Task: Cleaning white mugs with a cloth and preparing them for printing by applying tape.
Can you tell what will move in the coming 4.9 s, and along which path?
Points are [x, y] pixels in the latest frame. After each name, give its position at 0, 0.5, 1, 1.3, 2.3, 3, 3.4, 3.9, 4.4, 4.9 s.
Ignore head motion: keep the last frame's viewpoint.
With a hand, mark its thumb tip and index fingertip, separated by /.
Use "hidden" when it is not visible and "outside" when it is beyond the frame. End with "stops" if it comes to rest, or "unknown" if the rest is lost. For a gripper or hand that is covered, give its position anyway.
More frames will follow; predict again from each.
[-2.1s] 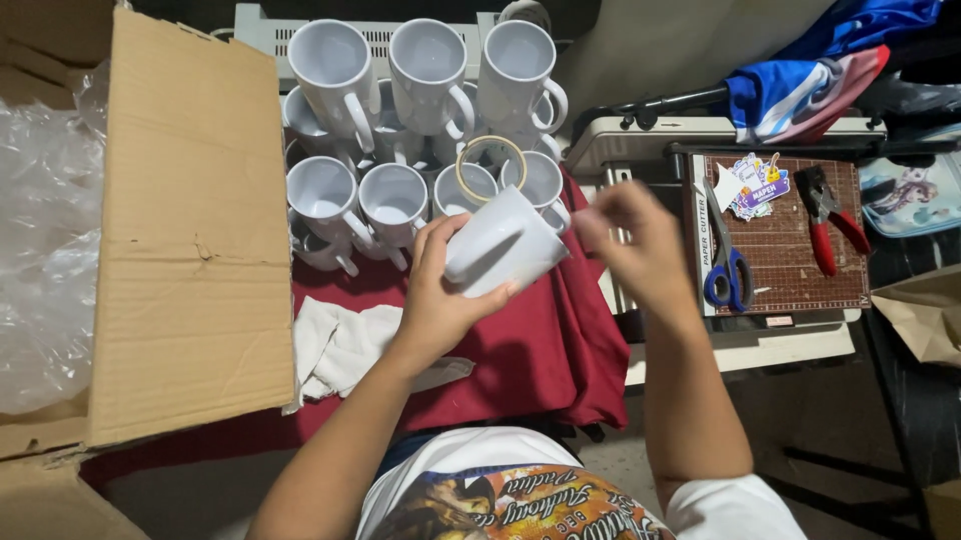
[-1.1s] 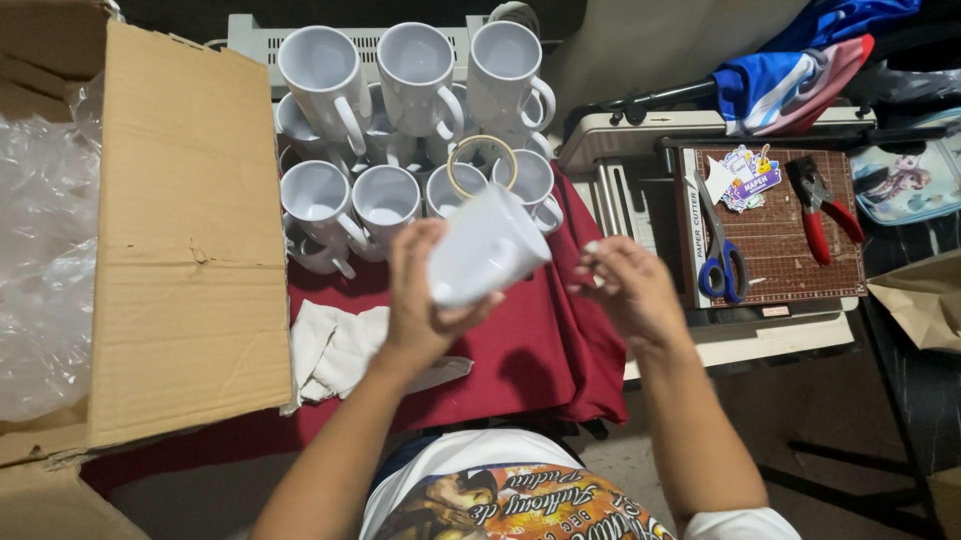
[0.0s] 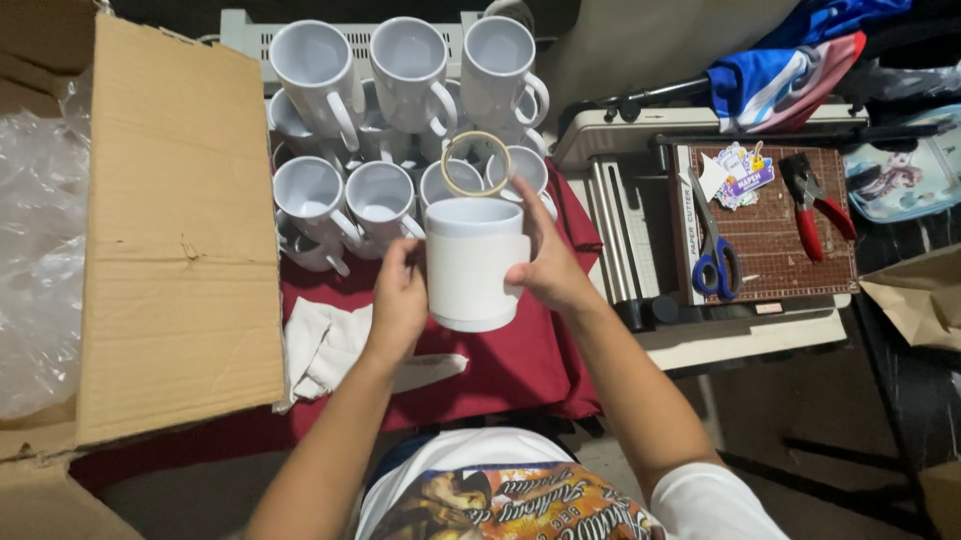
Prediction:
white mug wrapped in paper: [475, 264] [444, 259] [442, 259] [444, 256] [454, 280] [305, 189] stops
left hand: [429, 262]/[434, 246] [447, 276]/[426, 237] [457, 275]/[432, 230] [461, 274]/[428, 229] [456, 317]/[421, 240] [301, 221]/[257, 165] [333, 216]/[257, 159] [330, 212]/[252, 162] [332, 211]/[257, 159] [334, 215]/[244, 155]
right hand: [515, 282]/[514, 180] [468, 276]/[512, 168] [496, 262]/[496, 263] [482, 273]/[489, 267] [508, 286]/[502, 265] [357, 219]/[356, 214] [356, 219]/[356, 215] [352, 159]/[348, 165] [352, 157]/[362, 154] [375, 185]/[370, 147]

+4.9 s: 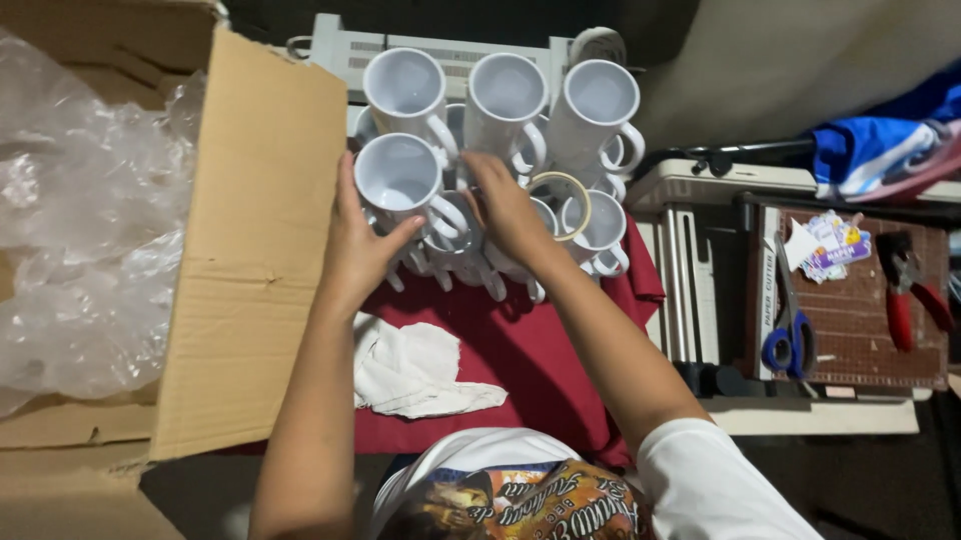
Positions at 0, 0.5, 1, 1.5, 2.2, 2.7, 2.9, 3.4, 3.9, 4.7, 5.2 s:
white mug wrapped in paper: [399, 186] [442, 161] stops
roll of tape: [557, 206] [583, 197] [842, 282] [855, 298] [802, 375] hidden hidden hidden hidden hidden hidden
clear plastic bag bundle: [83, 180] [83, 180] [83, 180] [83, 180] [83, 180] [83, 180] [83, 180] [151, 156] [136, 113] [59, 49] [88, 65]
left hand: [422, 221]/[344, 150] [526, 208]/[514, 170] [799, 344]/[831, 316] [805, 343]/[822, 316] [521, 190]/[523, 154] [237, 319]/[244, 247] [278, 275]/[285, 258] [80, 161]/[105, 110] [34, 102]/[36, 89] [67, 59]/[78, 47] [46, 37]/outside
right hand: [463, 194]/[465, 156] [571, 239]/[584, 223] [801, 319]/[815, 307] [815, 329]/[827, 318] [555, 222]/[555, 205] [212, 159]/[183, 126] [216, 153]/[190, 117] [194, 150]/[183, 106] [258, 220]/[246, 189] [109, 29]/[115, 30] [157, 63]/[121, 43]

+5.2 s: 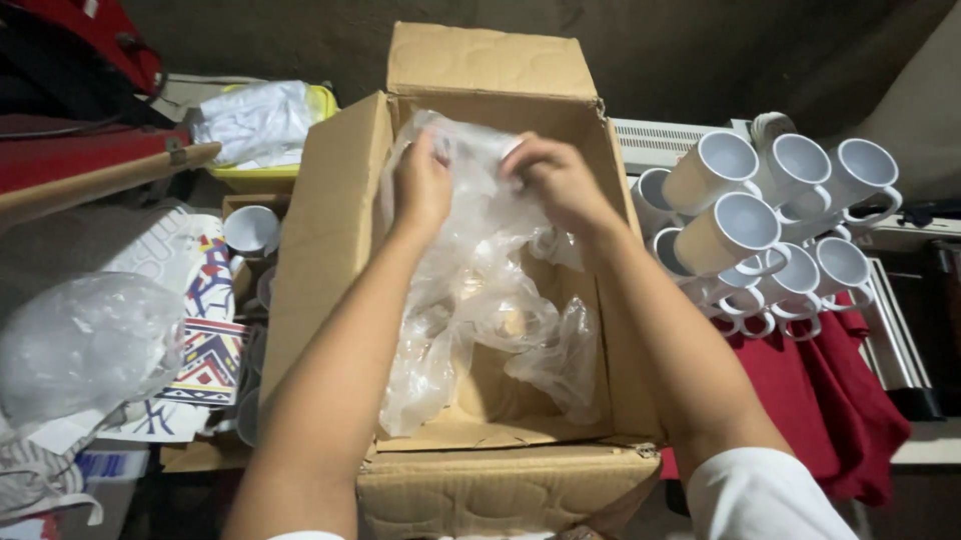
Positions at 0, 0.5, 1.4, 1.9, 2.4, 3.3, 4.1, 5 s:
clear plastic bag bundle: [470, 172] [483, 131] [386, 91] [396, 81] [463, 119] [491, 175] [457, 166] [436, 132]
clear plastic bag: hidden hidden [573, 179] [573, 179] [573, 179] [573, 179] [573, 179] [561, 115]
left hand: [431, 154]/[441, 125] [438, 174]/[447, 148] [379, 136]/[316, 102] [421, 135]/[338, 100] [450, 161]/[417, 119] [475, 205]/[485, 172] [414, 160]/[411, 121] [442, 153]/[387, 119]
right hand: [522, 169]/[506, 156] [539, 149]/[543, 105] [474, 256]/[437, 221] [496, 160]/[491, 163] [481, 168]/[464, 165] [497, 183]/[490, 185] [482, 191]/[457, 153] [585, 101]/[587, 106]

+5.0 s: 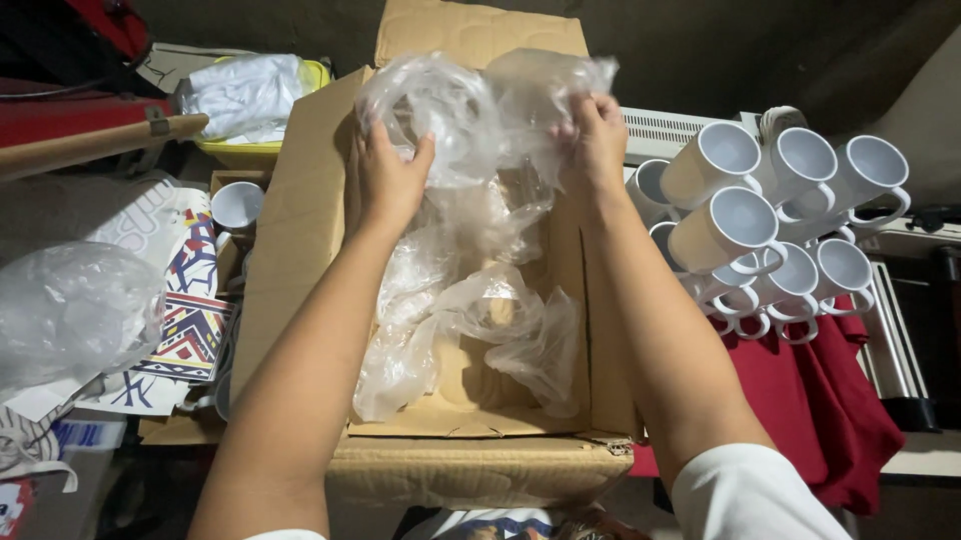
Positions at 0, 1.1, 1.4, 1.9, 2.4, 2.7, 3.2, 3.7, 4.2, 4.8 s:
clear plastic bag bundle: [428, 117] [429, 124] [431, 110] [423, 123] [467, 159] [430, 137] [443, 166] [453, 149] [426, 117] [452, 105]
clear plastic bag: [544, 102] [535, 102] [575, 91] [522, 141] [502, 148] hidden hidden hidden hidden hidden
clear plastic bag: [508, 225] [508, 225] [508, 225] [508, 225] [508, 225] [508, 225] [508, 225] [508, 225] [522, 199] [603, 76]
left hand: [431, 139]/[376, 101] [426, 144]/[422, 137] [436, 143]/[433, 136] [461, 152]/[448, 109] [454, 171]/[465, 119] [454, 177]/[479, 136] [412, 164]/[422, 115] [412, 145]/[424, 109] [378, 110]/[338, 75] [442, 122]/[381, 86]
right hand: [580, 90]/[582, 96] [612, 88]/[613, 65] [458, 180]/[472, 89] [540, 147]/[528, 112] [483, 182]/[472, 155] [481, 159]/[468, 155] [459, 207]/[455, 155] [456, 198]/[451, 126] [499, 219]/[500, 188] [613, 99]/[607, 74]

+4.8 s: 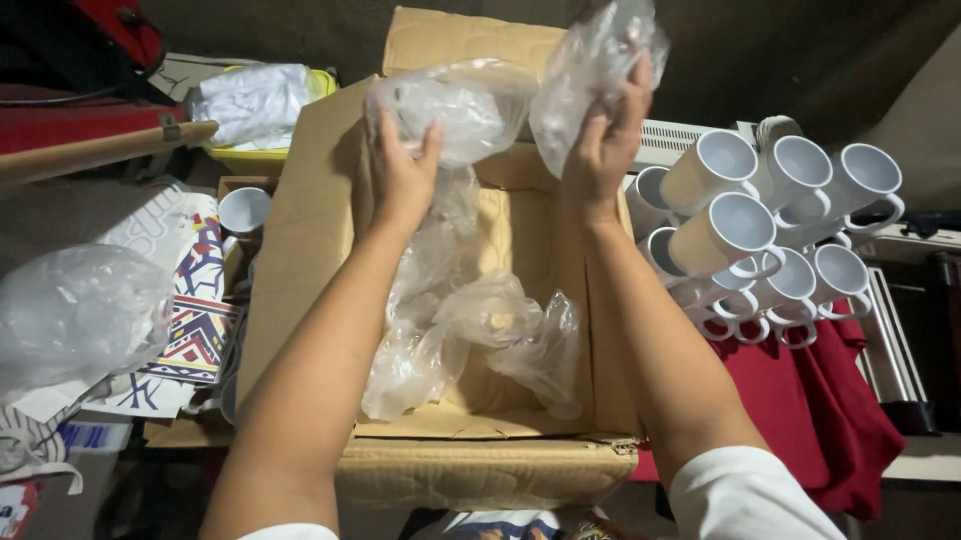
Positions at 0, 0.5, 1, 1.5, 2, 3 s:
clear plastic bag bundle: [447, 112] [458, 128] [474, 166] [488, 151] [530, 162] [474, 128]
clear plastic bag: [596, 83] [534, 87] [492, 178] hidden hidden hidden
left hand: [438, 129]/[377, 94] [458, 157]/[458, 149] [457, 165]/[456, 117] [484, 200]/[534, 166] [495, 199]/[539, 163] [411, 148]/[413, 88]
right hand: [606, 105]/[599, 81] [549, 115]/[546, 113] [487, 194]/[453, 144] [505, 158]/[492, 161] [495, 183]/[489, 177] [465, 269]/[449, 253]

